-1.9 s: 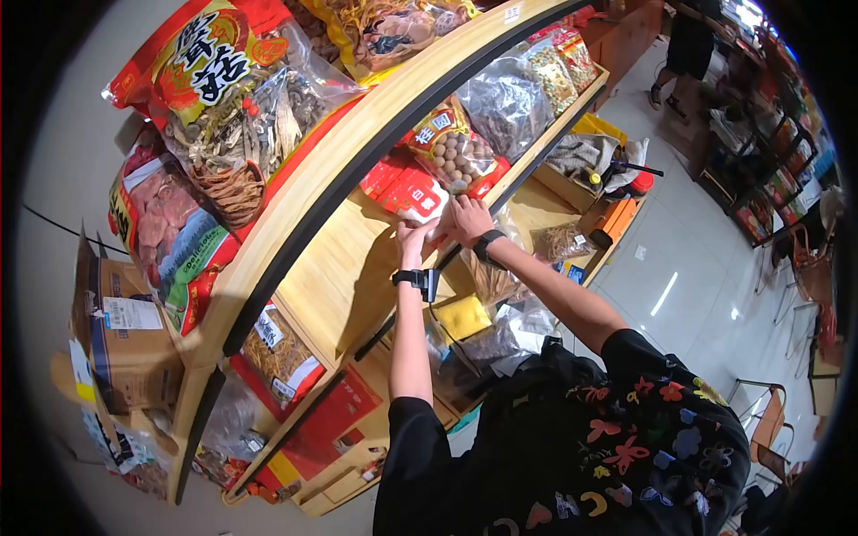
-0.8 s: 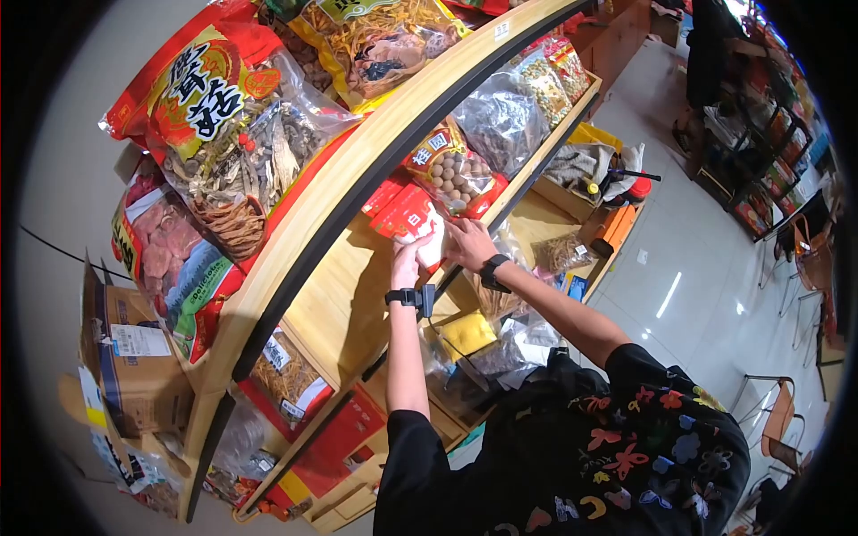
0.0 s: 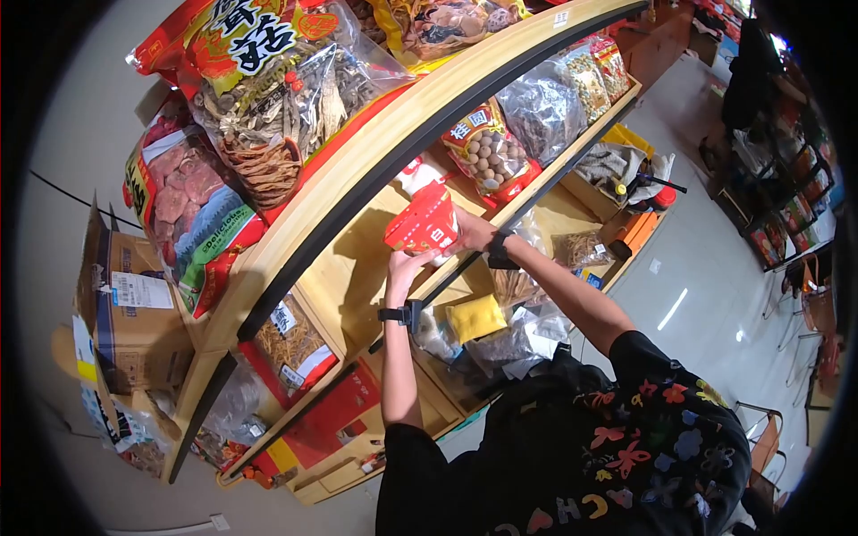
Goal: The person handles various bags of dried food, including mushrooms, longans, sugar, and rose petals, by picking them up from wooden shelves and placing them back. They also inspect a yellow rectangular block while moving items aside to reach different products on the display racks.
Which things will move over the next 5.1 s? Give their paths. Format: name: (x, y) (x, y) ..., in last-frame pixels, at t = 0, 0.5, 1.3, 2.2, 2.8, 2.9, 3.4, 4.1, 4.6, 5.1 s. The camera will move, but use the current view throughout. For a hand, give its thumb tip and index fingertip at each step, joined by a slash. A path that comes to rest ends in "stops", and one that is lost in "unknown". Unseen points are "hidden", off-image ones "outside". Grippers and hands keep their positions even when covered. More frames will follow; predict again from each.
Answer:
stack of red and white sugar bags: (426, 226) (425, 227) (434, 260) (529, 300) (558, 287) (563, 284) (576, 262) stops
left hand: (436, 251)/(431, 237) (443, 254)/(436, 240) (438, 280)/(430, 268) (538, 336)/(529, 315) (570, 318)/(554, 302) (576, 313)/(557, 299) (591, 290)/(577, 284) (584, 285)/(573, 272) (580, 288)/(583, 272) (575, 299)/(577, 284)
right hand: (446, 260)/(430, 201) (441, 256)/(431, 200) (463, 301)/(449, 247) (542, 324)/(539, 282) (571, 302)/(570, 273) (576, 298)/(574, 271) (587, 278)/(592, 260) (575, 283)/(592, 258) (580, 279)/(594, 260) (578, 287)/(587, 268)

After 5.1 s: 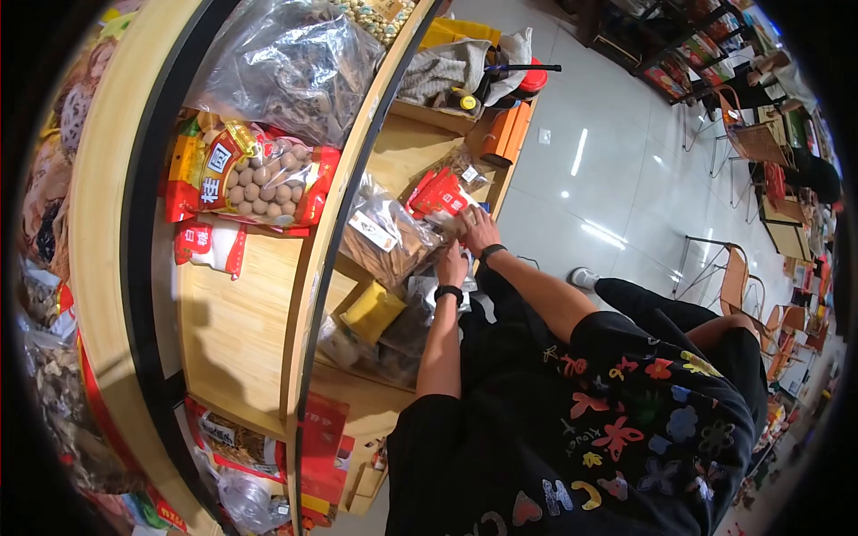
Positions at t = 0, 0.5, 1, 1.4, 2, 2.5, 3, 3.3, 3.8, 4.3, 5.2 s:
red and white sugar bag: (209, 247) (209, 247) (209, 247) (209, 247) (209, 247) (209, 247) (209, 247) (214, 245) (222, 256) (233, 260) (329, 353)
left hand: (463, 252)/(458, 233) (459, 253)/(461, 248) (435, 256)/(437, 254) (408, 264)/(410, 259) (371, 306)/(373, 299) (264, 366)/(255, 351) (224, 284)/(208, 280) (219, 253)/(215, 252) (221, 243)/(221, 244) (223, 259)/(224, 244) (329, 401)/(312, 374)
right hand: (461, 235)/(462, 209) (459, 237)/(460, 211) (452, 240)/(453, 226) (397, 245)/(398, 236) (357, 281)/(347, 264) (323, 301)/(312, 285) (313, 303)/(304, 282) (313, 294)/(309, 281) (314, 295)/(308, 280) (313, 290)/(305, 279) (329, 291)/(308, 278)

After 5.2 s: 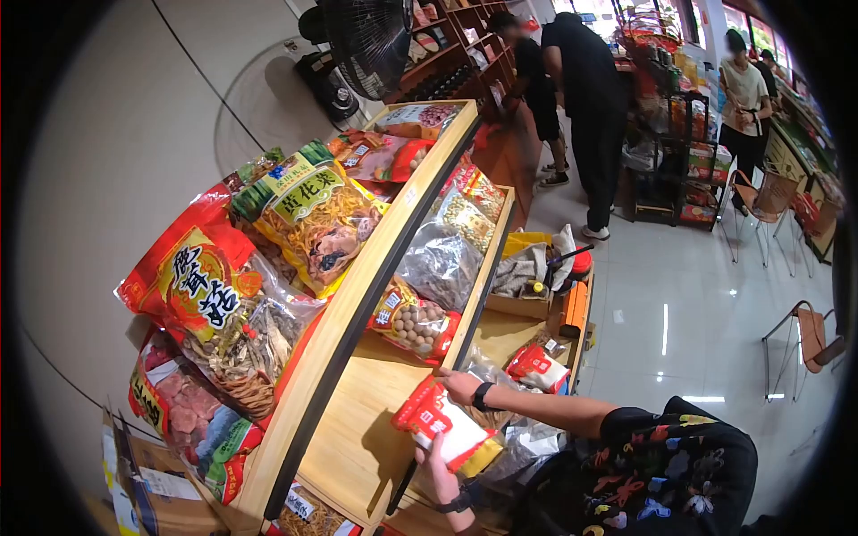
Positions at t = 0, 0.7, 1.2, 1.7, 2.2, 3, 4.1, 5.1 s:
red and white sugar bag: (441, 422) (485, 418) (485, 418) (484, 423) (495, 409) (502, 410) (540, 449) (543, 364)
left hand: (436, 438)/(426, 430) (487, 432)/(477, 422) (479, 431)/(480, 427) (478, 428)/(477, 422) (502, 432)/(496, 425) (522, 427)/(514, 423) (568, 465)/(561, 463) (565, 371)/(551, 373)
right hand: (447, 391)/(435, 382) (496, 430)/(487, 412) (496, 431)/(484, 413) (504, 451)/(494, 441) (508, 434)/(504, 426) (522, 420)/(516, 414) (564, 460)/(564, 446) (563, 371)/(562, 363)

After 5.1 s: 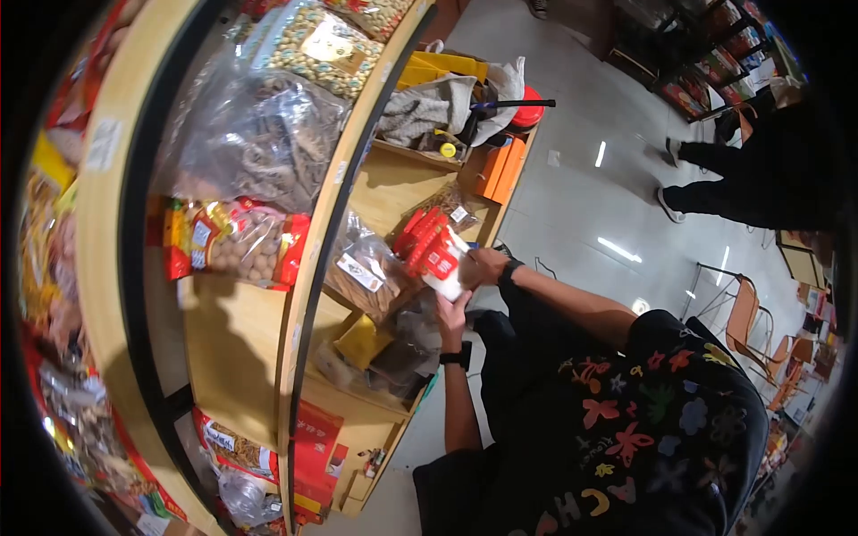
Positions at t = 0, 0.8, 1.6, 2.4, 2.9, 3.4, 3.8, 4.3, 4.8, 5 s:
red and white sugar bag: (442, 261) (432, 237) (435, 245) stops
red and yellow bag of dried longans: (237, 244) (237, 244) (238, 245) (232, 248) (238, 251) (253, 317) (336, 357) (378, 366) (339, 345) (350, 338)
left hand: (469, 292)/(450, 283) (440, 263)/(419, 260) (268, 265)/(249, 266) (267, 270)/(255, 258) (264, 275)/(247, 266) (266, 357)/(253, 338) (372, 410)/(341, 386) (408, 393)/(390, 385) (353, 355)/(342, 354) (358, 348)/(352, 349)
right hand: (467, 281)/(469, 262) (456, 251)/(469, 239) (520, 223)/(524, 221) (473, 254)/(476, 247) (496, 275)/(499, 271) (487, 277)/(487, 274) (391, 376)/(363, 340) (401, 379)/(394, 358) (347, 360)/(339, 336) (357, 345)/(349, 320)

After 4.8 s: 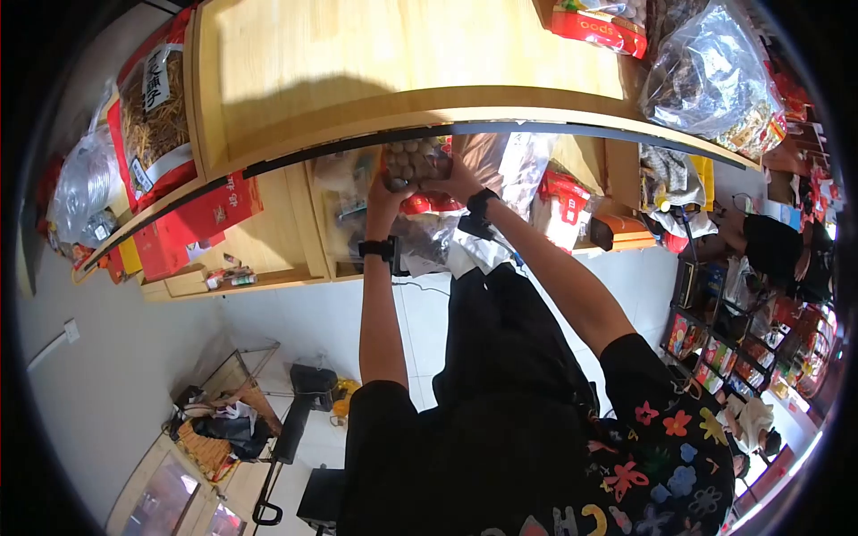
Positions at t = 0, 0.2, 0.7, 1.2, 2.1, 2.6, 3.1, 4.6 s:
red and yellow bag of dried longans: (599, 16) (599, 16) (599, 16) (599, 16) (572, 5) (593, 26) (536, 172) (583, 144)
left hand: (415, 187)/(397, 170) (406, 184)/(394, 176) (413, 172)/(394, 174) (410, 173)/(394, 155) (434, 258)/(429, 249) (447, 261)/(444, 252) (494, 298)/(494, 242) (574, 156)/(567, 138)
right hand: (421, 187)/(433, 158) (420, 183)/(439, 156) (443, 201)/(454, 178) (564, 173)/(549, 162) (581, 23)/(620, 23) (633, 68)/(603, 38) (576, 280)/(581, 202) (596, 166)/(603, 155)

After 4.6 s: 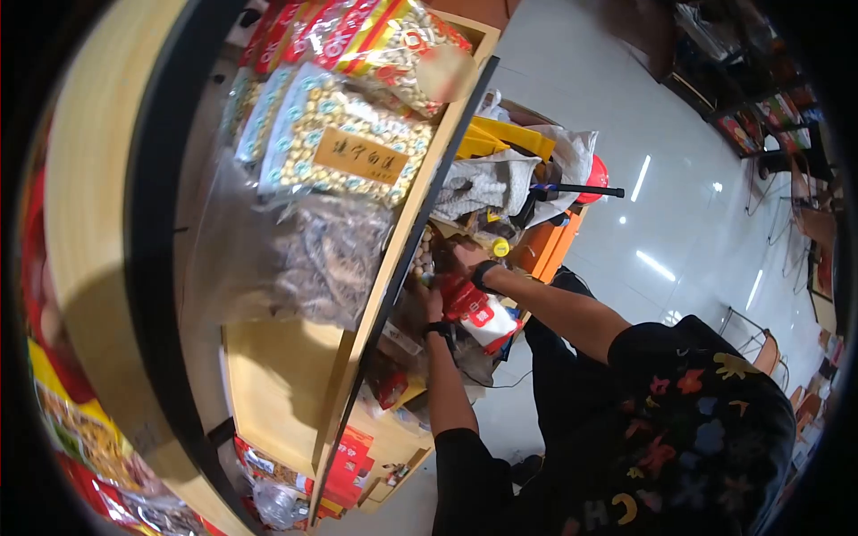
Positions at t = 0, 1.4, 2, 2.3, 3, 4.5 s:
clear plastic bag of dried mushrooms: (302, 257) (301, 253) (302, 258) (308, 270) (415, 375) (449, 270)
left hand: (435, 275)/(419, 268) (312, 297)/(292, 289) (328, 293)/(305, 284) (341, 311)/(320, 303) (425, 409)/(393, 411) (463, 308)/(451, 298)
right hand: (451, 261)/(447, 242) (496, 330)/(491, 321) (493, 319)/(488, 309) (483, 328)/(480, 320) (499, 362)/(458, 309) (502, 281)/(507, 269)

